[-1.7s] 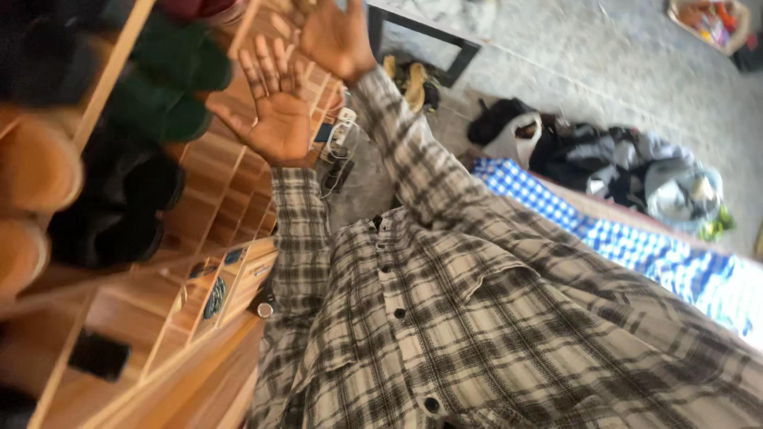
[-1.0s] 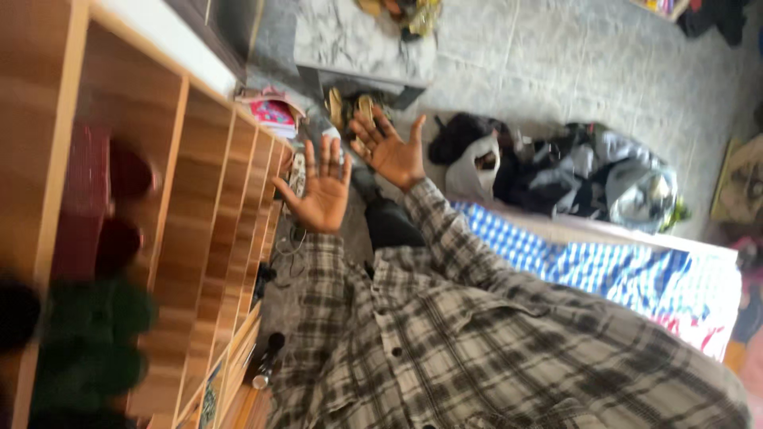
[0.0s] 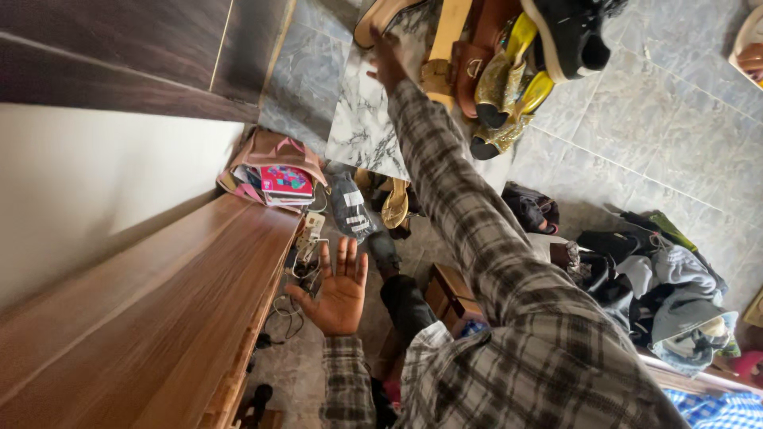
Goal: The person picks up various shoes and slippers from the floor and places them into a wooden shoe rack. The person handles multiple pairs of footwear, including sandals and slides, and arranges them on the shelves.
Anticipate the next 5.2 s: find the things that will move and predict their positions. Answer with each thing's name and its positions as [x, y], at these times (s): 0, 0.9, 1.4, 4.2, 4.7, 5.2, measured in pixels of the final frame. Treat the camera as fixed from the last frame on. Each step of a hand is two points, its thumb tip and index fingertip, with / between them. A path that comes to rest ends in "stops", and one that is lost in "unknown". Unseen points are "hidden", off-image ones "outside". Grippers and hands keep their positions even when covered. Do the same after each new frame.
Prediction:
black slide sandal with tan insole: [381, 17] [410, 224] outside hidden hidden hidden
left hand: [285, 286]/[325, 241] [261, 343]/[304, 299] outside outside outside/[301, 418] [329, 389]/[383, 343]
right hand: [371, 26]/[383, 28] [393, 276]/[392, 256] outside unknown

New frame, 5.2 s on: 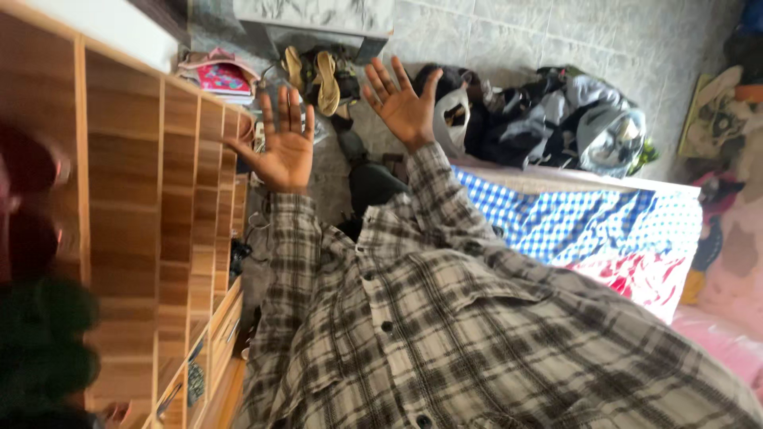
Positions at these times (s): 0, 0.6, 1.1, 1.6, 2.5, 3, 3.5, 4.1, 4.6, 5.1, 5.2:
gold glitter slide sandal: hidden hidden hidden hidden outside outside outside [333, 78] [286, 162] [259, 180] [258, 184]
gold glitter slide sandal: hidden hidden hidden hidden outside outside outside [337, 117] [319, 209] [334, 155] [346, 179]
left hand: [224, 140]/[265, 93] [269, 113]/[296, 65] [277, 100]/[306, 62] [282, 113]/[308, 86] [279, 107]/[308, 71] [276, 104]/[306, 68] [304, 80]/[280, 78] [342, 130]/[301, 99] [294, 193]/[287, 181] [273, 211]/[268, 198] [268, 210]/[264, 200]
right hand: [441, 73]/[391, 57] [470, 3]/[428, 4] outside outside outside outside outside [338, 93]/[340, 82] [340, 171]/[341, 159] [305, 177]/[296, 175] [314, 169]/[291, 164]

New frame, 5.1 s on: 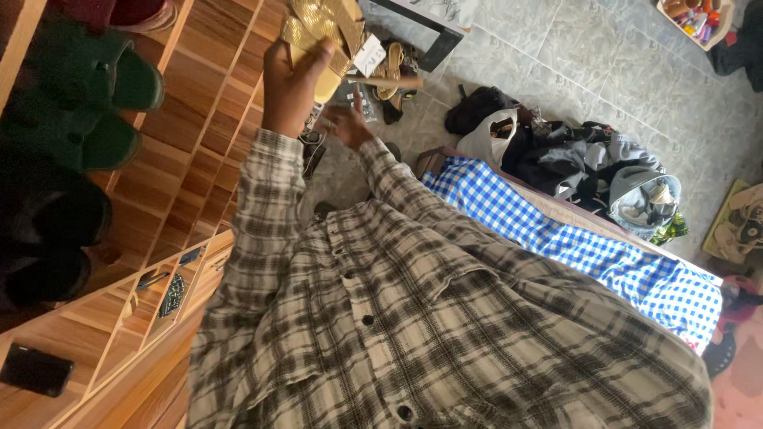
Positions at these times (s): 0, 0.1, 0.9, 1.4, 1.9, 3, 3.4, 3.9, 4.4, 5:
gold glitter slide sandal: [320, 29] [317, 33] [297, 89] [236, 150] [164, 223] [128, 216] [124, 207] [122, 203] [123, 206] [132, 214]
gold glitter slide sandal: [381, 82] [386, 105] [403, 97] [331, 109] [230, 134] [159, 156] [153, 158] [158, 150] stops
left hand: [326, 46]/[325, 39] [324, 38]/[322, 33] [310, 101]/[301, 89] [272, 152]/[254, 133] [212, 208]/[203, 198] [176, 210]/[183, 210] [174, 210]/[167, 207] [162, 207]/[156, 203] [163, 209]/[157, 203] [158, 211]/[147, 207]
right hand: [349, 93]/[339, 94] [360, 81]/[339, 76] [425, 90]/[418, 80] [354, 111]/[343, 75] [263, 126]/[250, 97] [202, 151]/[191, 137] [200, 154]/[189, 144] [201, 141]/[197, 132] [200, 139]/[193, 132] [188, 132]/[181, 127]

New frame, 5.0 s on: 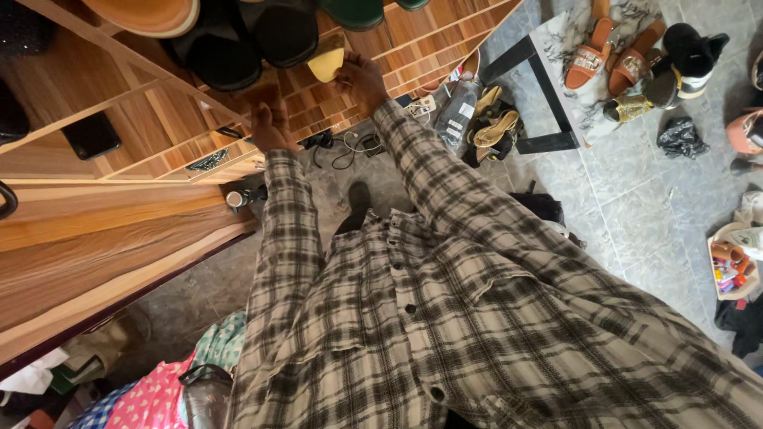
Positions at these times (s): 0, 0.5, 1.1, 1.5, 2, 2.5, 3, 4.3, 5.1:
gold glitter slide sandal: [261, 97] [260, 90] [271, 114] stops
gold glitter slide sandal: [324, 60] [312, 66] [313, 86] [313, 86] [313, 86] [313, 86] [313, 86] [313, 86] hidden
brown slide sandal with buckle: [589, 55] [589, 55] [589, 55] [589, 55] [589, 55] [589, 55] [613, 72] [474, 187] [431, 163]
left hand: [262, 105]/[255, 94] [263, 107]/[257, 97] [312, 110]/[343, 98] [392, 92]/[422, 97] [481, 92]/[502, 103] [587, 85]/[602, 97] [521, 109]/[533, 116] [443, 193]/[449, 193] [425, 169]/[425, 151]
right hand: [341, 65]/[337, 56] [331, 79]/[335, 67] [432, 75]/[388, 72] [532, 137]/[493, 110] [608, 169]/[578, 137] [633, 112]/[613, 110] [624, 69]/[623, 68] [484, 203]/[469, 195] [506, 224]/[478, 185]

